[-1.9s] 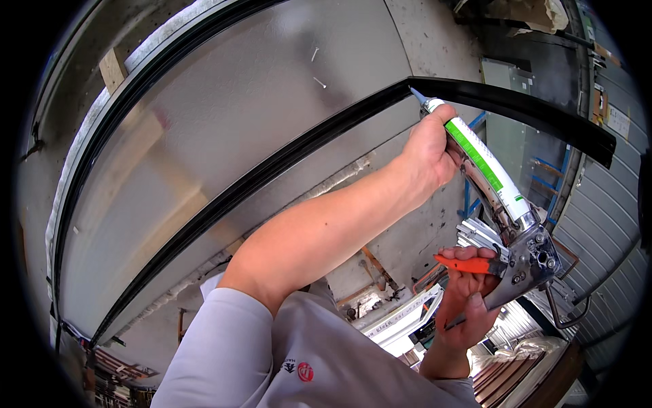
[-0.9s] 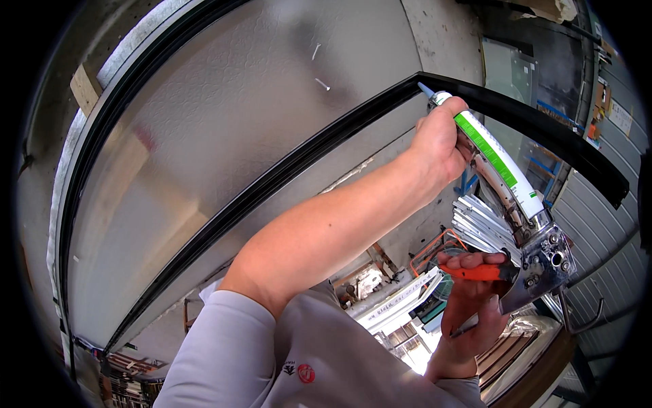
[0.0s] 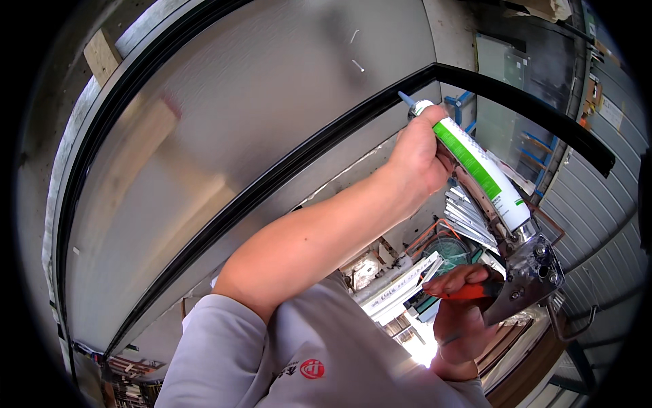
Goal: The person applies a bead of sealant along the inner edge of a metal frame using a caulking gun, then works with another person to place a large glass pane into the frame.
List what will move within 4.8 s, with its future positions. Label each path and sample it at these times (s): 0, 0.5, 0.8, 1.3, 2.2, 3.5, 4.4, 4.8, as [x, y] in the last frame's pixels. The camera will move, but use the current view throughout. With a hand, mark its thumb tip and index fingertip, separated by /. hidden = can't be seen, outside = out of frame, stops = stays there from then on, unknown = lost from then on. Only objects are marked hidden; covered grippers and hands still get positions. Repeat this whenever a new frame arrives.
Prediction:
caulking gun with white and green sealant tube: [504, 204] [498, 218] [489, 221] [496, 215] [487, 224] [412, 137] [502, 205] [553, 252]
left hand: [440, 112]/[444, 119] [429, 118]/[435, 128] [418, 118]/[426, 128] [417, 107]/[427, 118] [418, 109]/[436, 122] [420, 73]/[441, 86] [509, 99]/[532, 129] [573, 137]/[586, 178]
right hand: [489, 316]/[473, 271] [463, 332]/[463, 294] [456, 339]/[454, 301] [454, 347]/[468, 302] [444, 370]/[479, 296] [452, 233]/[462, 186] [510, 326]/[536, 290] [520, 376]/[562, 346]

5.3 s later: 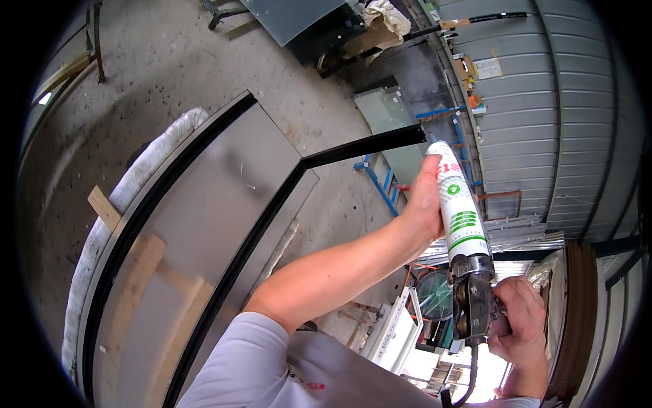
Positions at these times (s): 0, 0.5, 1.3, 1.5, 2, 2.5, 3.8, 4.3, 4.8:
caulking gun with white and green sealant tube: [465, 233] [487, 278] [441, 325] [441, 346] [410, 360] [400, 363] stops
black L-shaped metal frame section: [218, 298] [218, 298] [218, 298] [218, 298] [218, 298] [218, 298] [218, 298] [218, 317] [208, 321]
left hand: [442, 155]/[461, 172] [504, 247]/[508, 253] [464, 312]/[459, 306] [456, 344]/[452, 340] [408, 346]/[405, 341] [384, 331]/[380, 329] [344, 177]/[346, 173] [325, 186]/[325, 181] [314, 207]/[307, 192]
right hand: [493, 324]/[498, 288] [428, 335]/[440, 316] [422, 373]/[423, 366] [442, 371]/[438, 354] [405, 368]/[410, 367] [387, 367]/[386, 369] [390, 163]/[386, 135] [381, 163]/[381, 152] [424, 157]/[426, 145]

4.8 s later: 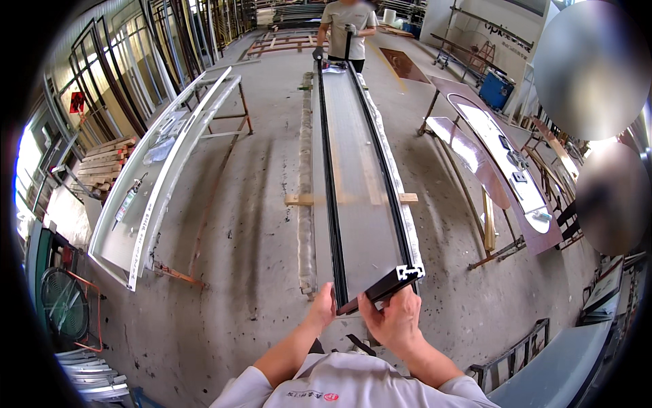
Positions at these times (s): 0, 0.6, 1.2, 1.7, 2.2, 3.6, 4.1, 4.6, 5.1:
black L-shaped metal frame section: [331, 194] [314, 187] [284, 185] [284, 186] [285, 185] [290, 192] [296, 196] stops
left hand: [331, 284]/[344, 289] [307, 274]/[321, 279] [275, 280]/[286, 278] [281, 291]/[286, 283] [282, 295]/[285, 287] [286, 300]/[287, 292] [296, 306]/[297, 299] [306, 310]/[306, 305] [308, 310]/[312, 311]
right hand: [363, 296]/[381, 292] [399, 272]/[411, 274] [378, 280]/[378, 280] [372, 291]/[369, 290] [373, 298]/[368, 293] [381, 303]/[374, 303] [388, 305]/[383, 305] [394, 306]/[387, 305] [399, 314]/[393, 315]

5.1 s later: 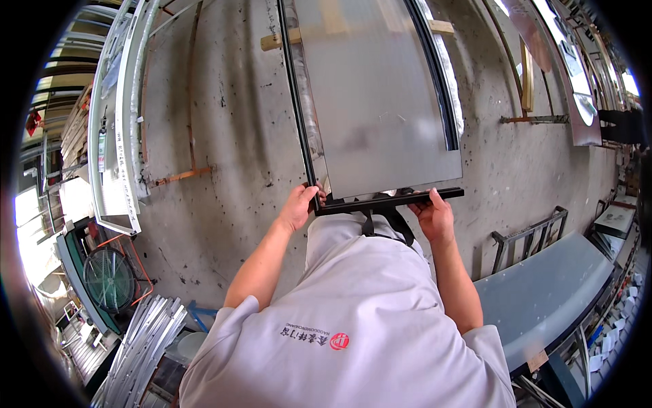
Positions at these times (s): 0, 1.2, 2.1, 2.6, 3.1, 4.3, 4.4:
black L-shaped metal frame section: [284, 39] [301, 39] [301, 37] stops
left hand: [316, 189]/[322, 187] [329, 181]/[333, 181] [329, 181]/[333, 180] [327, 182]/[331, 182] [329, 179]/[328, 183] [307, 70]/[308, 78] [309, 68]/[310, 76]
right hand: [434, 191]/[427, 191] [439, 180]/[429, 177] stops

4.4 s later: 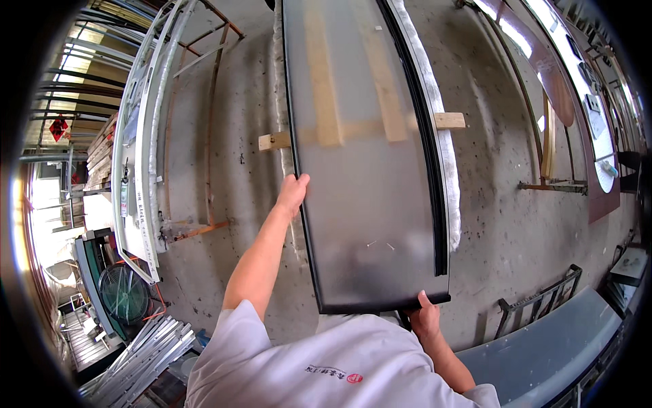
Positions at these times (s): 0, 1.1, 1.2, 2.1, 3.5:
left hand: [306, 177]/[308, 184] [303, 173]/[301, 181] [303, 168]/[301, 177] [321, 244]/[312, 243] [311, 189]/[307, 199]
right hand: [422, 292]/[417, 288] [342, 177]/[351, 147] [342, 176]/[351, 146] [432, 234]/[454, 222] [437, 226]/[448, 224]

